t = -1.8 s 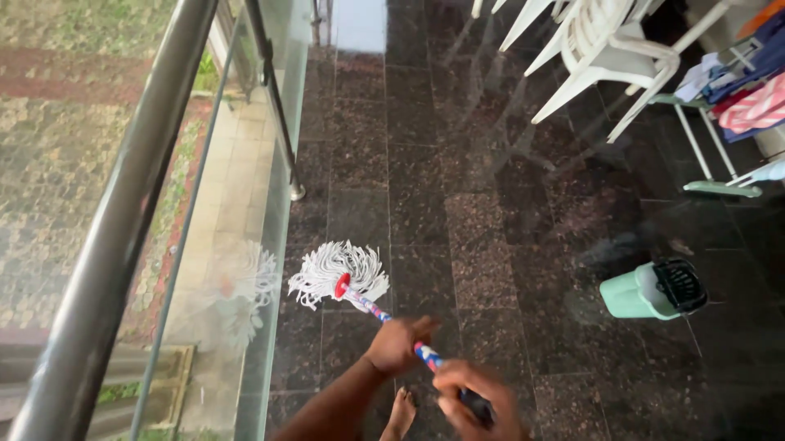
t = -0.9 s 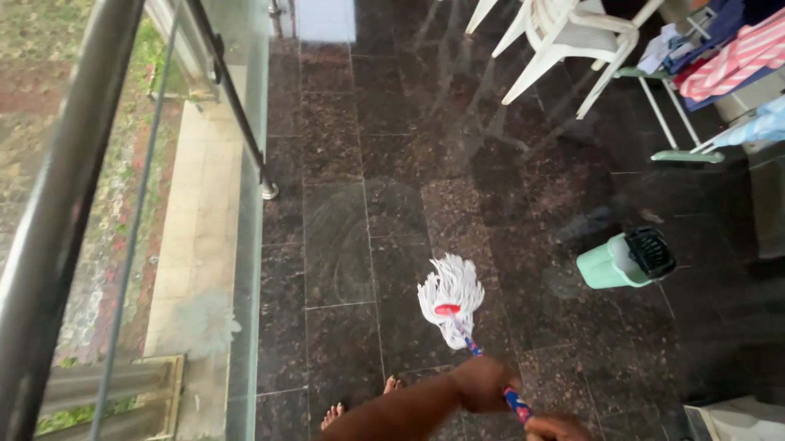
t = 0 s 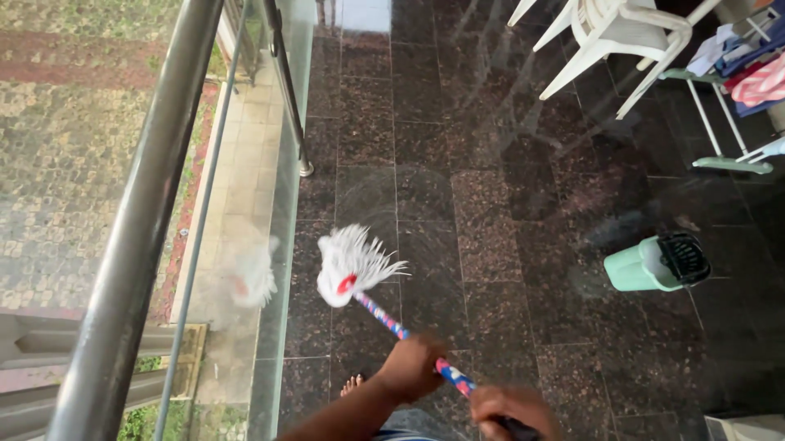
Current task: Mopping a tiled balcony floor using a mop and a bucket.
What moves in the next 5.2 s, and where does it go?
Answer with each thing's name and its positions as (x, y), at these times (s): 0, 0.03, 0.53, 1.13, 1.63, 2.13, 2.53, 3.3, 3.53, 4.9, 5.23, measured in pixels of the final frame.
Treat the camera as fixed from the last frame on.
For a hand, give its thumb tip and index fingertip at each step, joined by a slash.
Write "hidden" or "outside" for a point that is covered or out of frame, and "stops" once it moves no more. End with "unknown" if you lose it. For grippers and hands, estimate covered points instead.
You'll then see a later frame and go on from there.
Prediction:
white string mop with blue floral handle: (374, 309) (369, 315) (358, 278) (346, 301) (355, 322) (455, 309) (508, 310) (377, 344) (439, 305) (463, 216) (428, 290)
left hand: (447, 373)/(441, 367) (445, 378)/(439, 370) (419, 313)/(422, 301) (426, 341)/(416, 341) (419, 354)/(411, 350) (493, 351)/(489, 345) (538, 379)/(530, 369) (442, 376)/(439, 363) (489, 347)/(487, 336) (496, 272)/(493, 267) (496, 319)/(491, 318)
right hand: (482, 415)/(484, 414) (487, 413)/(488, 414) (457, 348)/(451, 339) (460, 386)/(456, 377) (443, 399)/(439, 389) (501, 395)/(496, 390) (555, 388)/(551, 378) (488, 386)/(485, 384) (548, 374)/(543, 371) (537, 300)/(533, 291) (543, 337)/(533, 333)

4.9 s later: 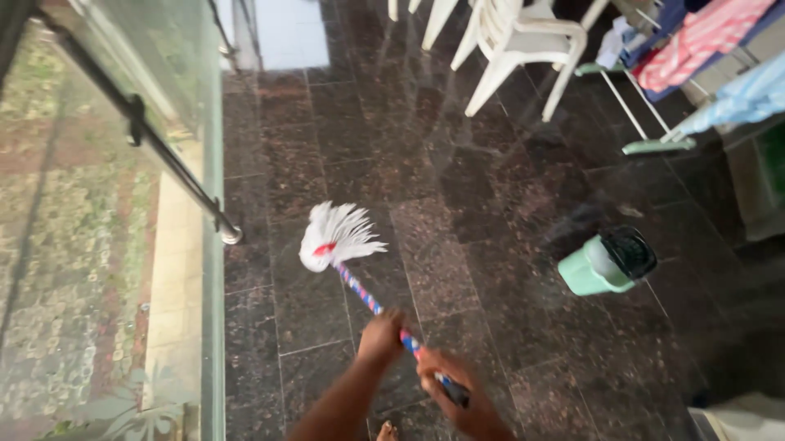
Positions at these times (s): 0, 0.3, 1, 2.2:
white string mop with blue floral handle: (355, 284) (318, 383) (269, 392) (221, 343)
left hand: (409, 332)/(405, 327) (403, 398)/(398, 397) (339, 419)/(336, 409) (291, 361)/(288, 357)
right hand: (431, 379)/(426, 367) (442, 423)/(433, 418) outside (257, 423)/(254, 412)

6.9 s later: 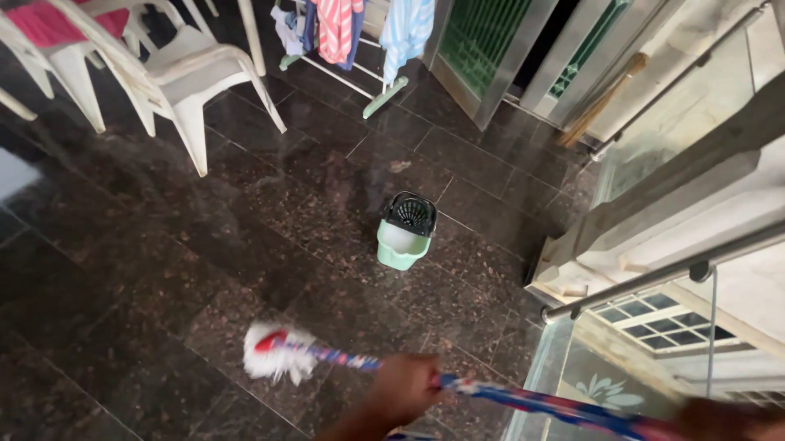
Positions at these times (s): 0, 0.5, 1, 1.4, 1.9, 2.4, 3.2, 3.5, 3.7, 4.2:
white string mop with blue floral handle: (358, 363) (472, 239) (450, 208) (417, 201) (417, 203) (442, 211) (452, 211) (458, 210) (453, 205) (451, 208)
left hand: (445, 394)/(427, 385) (576, 289)/(561, 277) (506, 242)/(492, 238) (467, 239)/(459, 233) (467, 235)/(458, 236) (488, 234)/(480, 231) (481, 242)/(473, 235) (498, 230)/(491, 229) stops

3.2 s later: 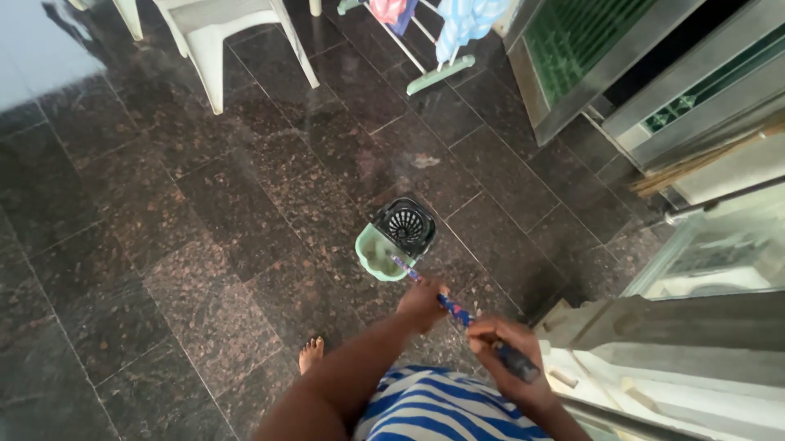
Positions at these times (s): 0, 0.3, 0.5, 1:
left hand: (448, 310)/(444, 297) (464, 314)/(456, 309) stops
right hand: (479, 348)/(476, 337) (512, 364)/(506, 351) (499, 354)/(493, 340) (511, 360)/(505, 347)

